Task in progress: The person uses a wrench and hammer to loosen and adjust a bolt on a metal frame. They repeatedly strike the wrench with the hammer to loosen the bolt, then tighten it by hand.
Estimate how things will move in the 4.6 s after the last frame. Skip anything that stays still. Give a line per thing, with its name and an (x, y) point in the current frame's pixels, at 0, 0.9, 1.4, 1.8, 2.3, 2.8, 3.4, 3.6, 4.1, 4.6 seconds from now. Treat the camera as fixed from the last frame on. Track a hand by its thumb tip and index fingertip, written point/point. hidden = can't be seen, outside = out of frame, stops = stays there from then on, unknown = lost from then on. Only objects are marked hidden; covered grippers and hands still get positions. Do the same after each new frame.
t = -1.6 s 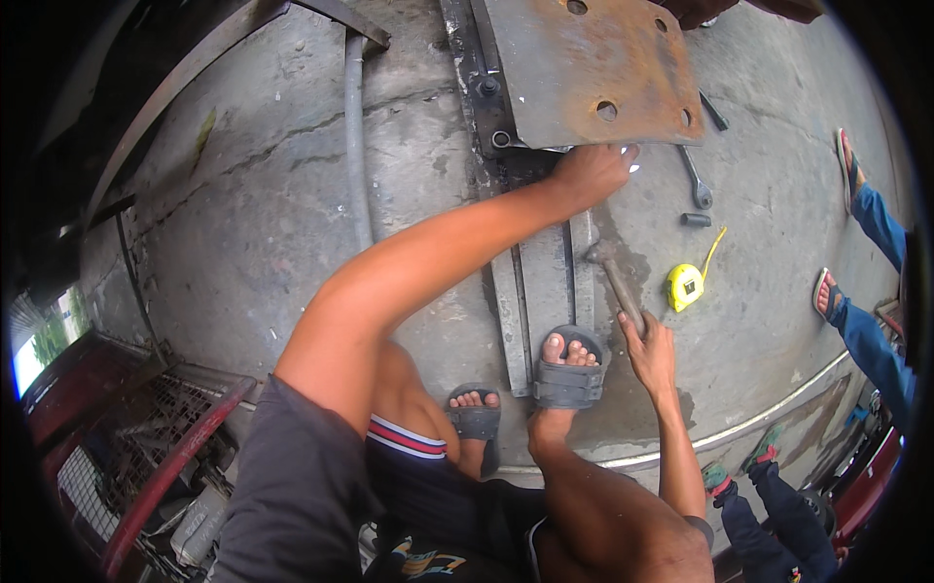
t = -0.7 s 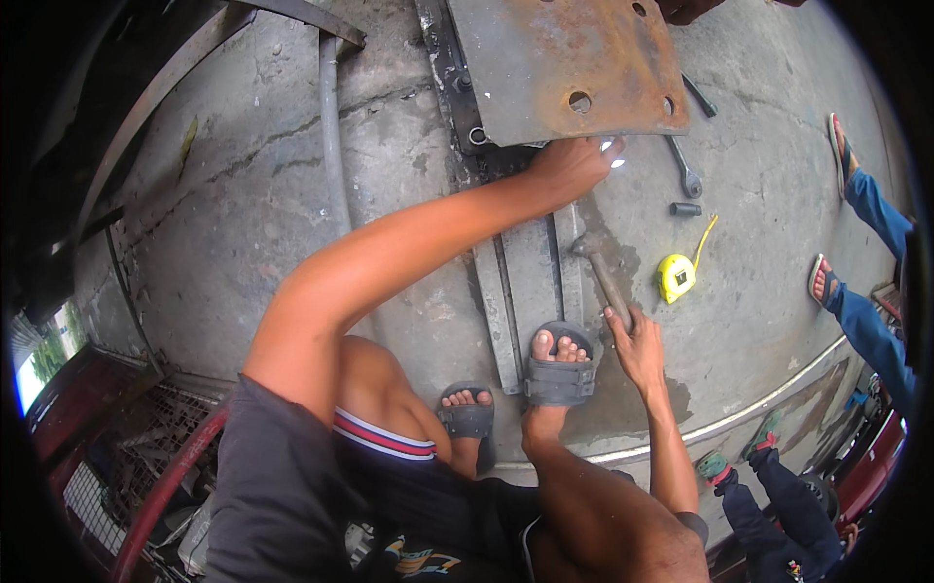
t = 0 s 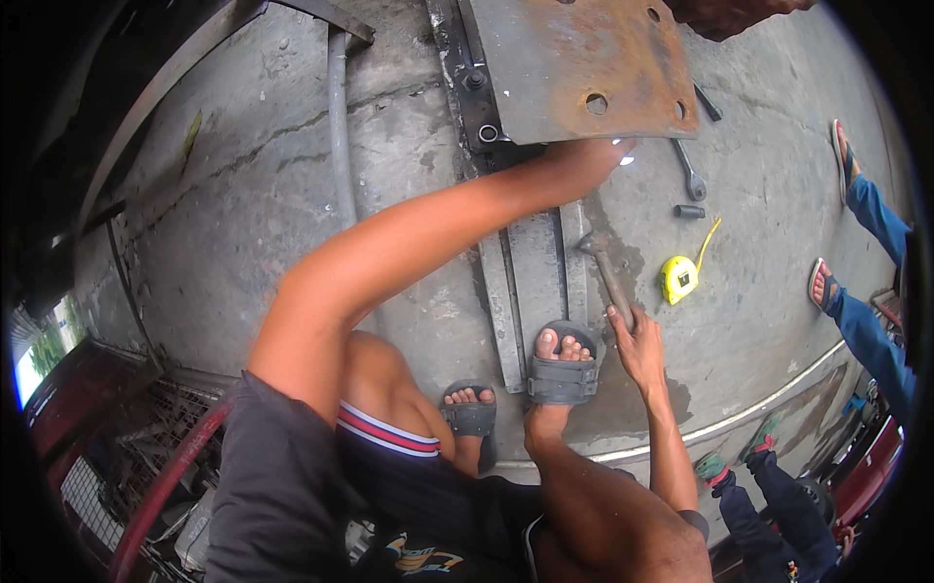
silver combination wrench: (558, 143) (573, 157) (515, 191) (517, 188) (522, 199) (523, 193) stops
wooden-handled hammer: (613, 286) (608, 290) (607, 296) (608, 296) (542, 343) (569, 318) (508, 396) (527, 328) (506, 398) (552, 310)
left hand: (607, 151)/(631, 137) (617, 207)/(653, 194) (527, 241)/(572, 245) (526, 234)/(553, 226) (502, 181)/(518, 163) (499, 173)/(500, 143) stops
right hand: (609, 309)/(621, 320) (604, 313)/(615, 325) (604, 319)/(615, 329) (604, 317)/(613, 330) (557, 378)/(572, 354) (571, 352)/(581, 331) (534, 400)/(525, 362) (545, 369)/(543, 327) (534, 410)/(522, 371) (552, 364)/(546, 324)

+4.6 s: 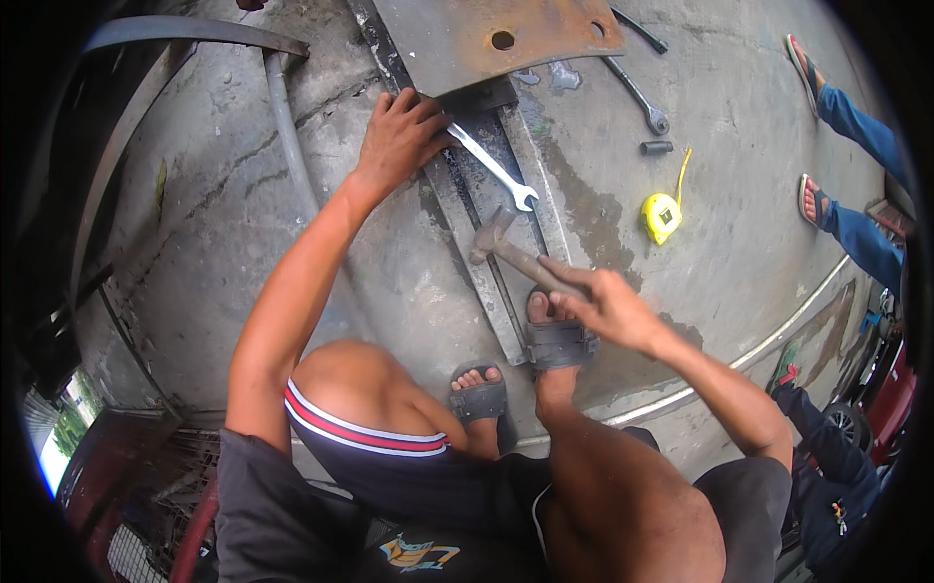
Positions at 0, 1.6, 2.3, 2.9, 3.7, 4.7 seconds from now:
silver combination wrench: (483, 156) (499, 173) (501, 165) (503, 160) (501, 153) (497, 149)
wooden-handled hammer: (537, 271) (525, 302) (524, 362) (525, 368) (572, 269) (574, 223)
left hand: (454, 143)/(450, 121) (498, 190)/(506, 167) (502, 179)/(505, 159) (505, 173)/(509, 153) (504, 164)/(509, 142) (500, 160)/(505, 138)
right hand: (547, 325)/(534, 287) (538, 333)/(544, 300) (551, 356)/(537, 325) (558, 371)/(533, 337) (586, 318)/(566, 279) (592, 264)/(579, 215)

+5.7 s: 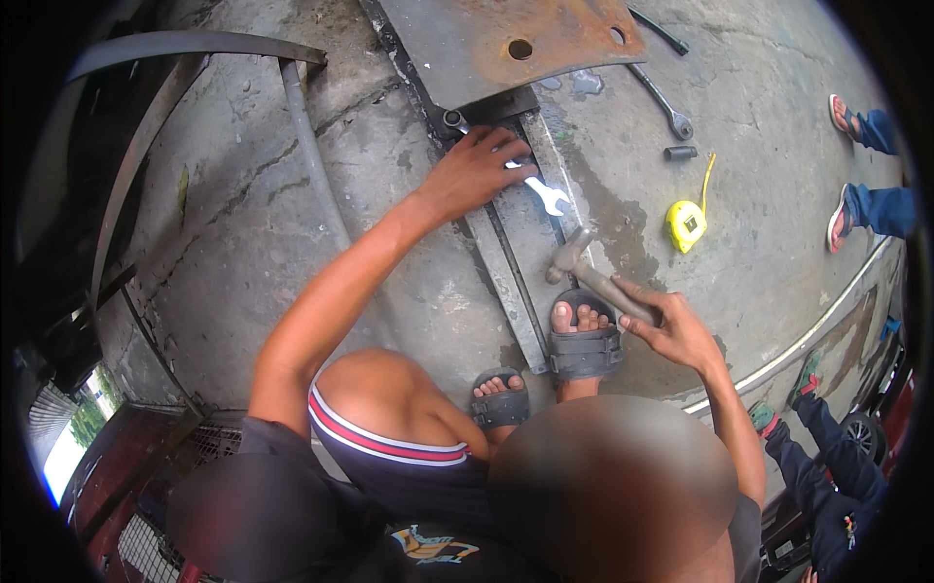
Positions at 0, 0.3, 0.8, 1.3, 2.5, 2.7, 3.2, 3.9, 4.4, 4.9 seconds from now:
silver combination wrench: (512, 166) (518, 156) (522, 162) (524, 164) (520, 147) (498, 151) (517, 148) (513, 188) (509, 173) (496, 172)
wooden-handled hammer: (606, 287) (647, 189) (638, 190) stops
left hand: (505, 177)/(531, 166) (520, 174)/(534, 157) (519, 176)/(501, 164) (558, 180)/(555, 202) (524, 152)/(532, 164) (512, 154)/(518, 164) (506, 134)/(507, 146) (513, 210)/(512, 204) (516, 177)/(515, 168) (501, 178)/(496, 176)
right hand: (625, 319)/(619, 278) (644, 214)/(655, 184) (556, 179)/(556, 190) (566, 182)/(554, 189) (561, 181)/(554, 187) (547, 185)/(540, 188) (558, 179)/(549, 187) (513, 136)/(516, 127) (505, 149)/(508, 139) (520, 235)/(519, 230)

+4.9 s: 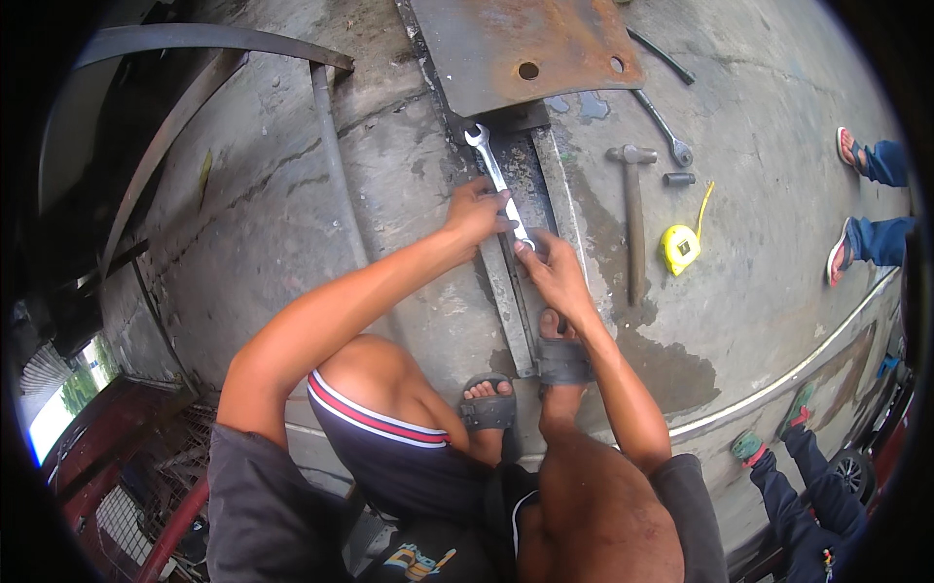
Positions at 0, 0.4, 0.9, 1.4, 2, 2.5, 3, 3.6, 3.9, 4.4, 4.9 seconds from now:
silver combination wrench: (501, 187) (469, 190) (481, 188) (475, 189) (473, 200) (502, 189) (502, 180) (506, 178) (507, 177) (502, 179) (511, 175)
wooden-handled hammer: (635, 216) (635, 216) (635, 216) (635, 216) (635, 216) (635, 216) (635, 216) (633, 212) (644, 215) (530, 335) (542, 316)
left hand: (505, 192)/(501, 190) (463, 192)/(472, 197) (478, 181)/(480, 190) (476, 189)/(482, 190) (489, 169)/(503, 195) (502, 182)/(509, 192) (499, 169)/(505, 179) (512, 178)/(512, 190) (516, 177)/(512, 187) (515, 175)/(512, 186) (514, 168)/(512, 183)
right hand: (518, 247)/(518, 242) (462, 251)/(459, 251) (476, 243)/(474, 243) (472, 246)/(470, 245) (480, 263)/(480, 255) (523, 241)/(527, 238) (525, 224)/(530, 221) (628, 229)/(648, 208) (640, 234)/(652, 229) (551, 352)/(558, 318) (547, 341)/(553, 306)

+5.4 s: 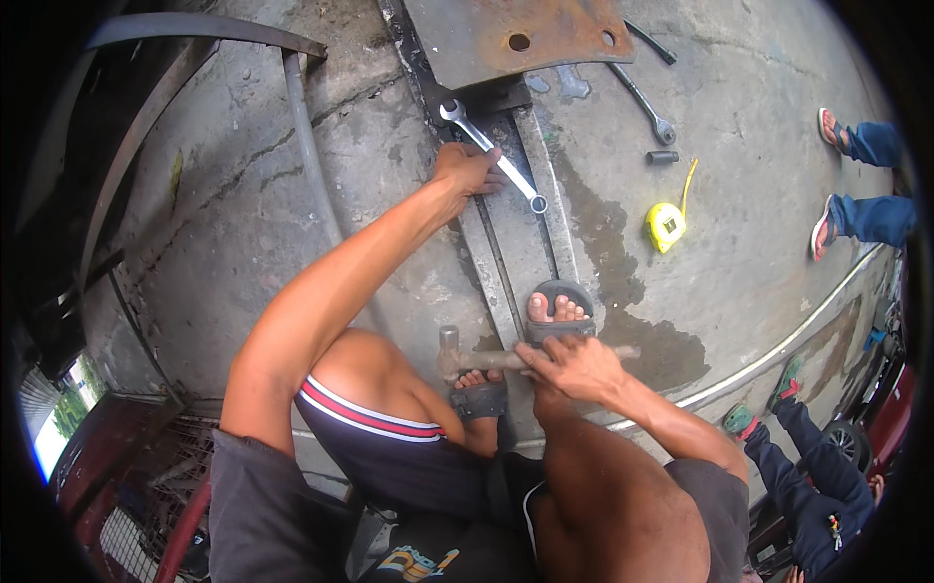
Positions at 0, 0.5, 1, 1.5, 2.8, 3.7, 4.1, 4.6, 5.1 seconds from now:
silver combination wrench: (495, 154) (494, 154) (498, 152) (496, 154) (497, 149) (574, 99) (582, 85) (624, 149) (418, 165)
wooden-handled hammer: (511, 360) (520, 325) (570, 248) (507, 359) (524, 326) (601, 271) (613, 270) stops
left hand: (496, 147)/(495, 160) (499, 143)/(500, 158) (499, 140)/(500, 155) (498, 143)/(501, 158) (496, 137)/(501, 151) (539, 126)/(538, 134) (580, 113)/(578, 97) (623, 157)/(621, 165) (424, 159)/(426, 179)
right hand: (540, 345)/(533, 311) (541, 340)/(538, 305) (572, 282)/(578, 248) (541, 336)/(542, 304) (550, 338)/(547, 294) (608, 297)/(616, 267) (610, 290)/(624, 273) stops

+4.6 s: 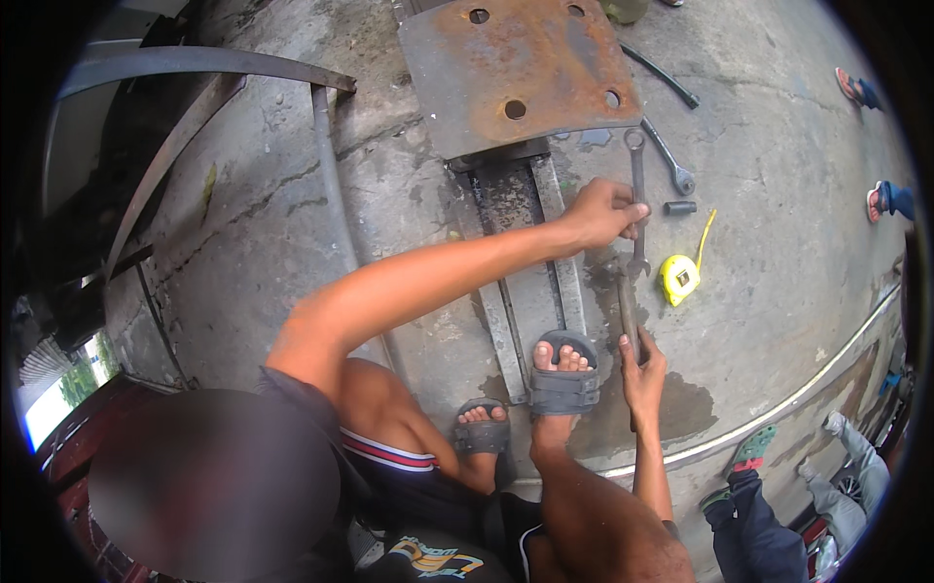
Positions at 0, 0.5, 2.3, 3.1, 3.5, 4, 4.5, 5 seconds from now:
silver combination wrench: (639, 201) (436, 208) (424, 189) (423, 179) (423, 192) (415, 197) (411, 211) (423, 192)
wooden-handled hammer: (629, 321) (622, 323) (594, 325) (564, 286) (485, 220) (366, 145) (407, 160) (321, 98)
left hand: (637, 209)/(636, 217) (443, 202)/(443, 221) (422, 203)/(415, 192) (386, 195)/(388, 197) (398, 202)/(402, 198) (383, 210)/(406, 220) (387, 225)/(404, 232) (396, 209)/(415, 216)
right hand: (623, 338)/(633, 326) (617, 337)/(628, 326) (582, 347)/(596, 323) (574, 329)/(583, 291) (485, 251)/(505, 229) (353, 158)/(395, 160) (397, 173)/(435, 159) (311, 116)/(360, 98)

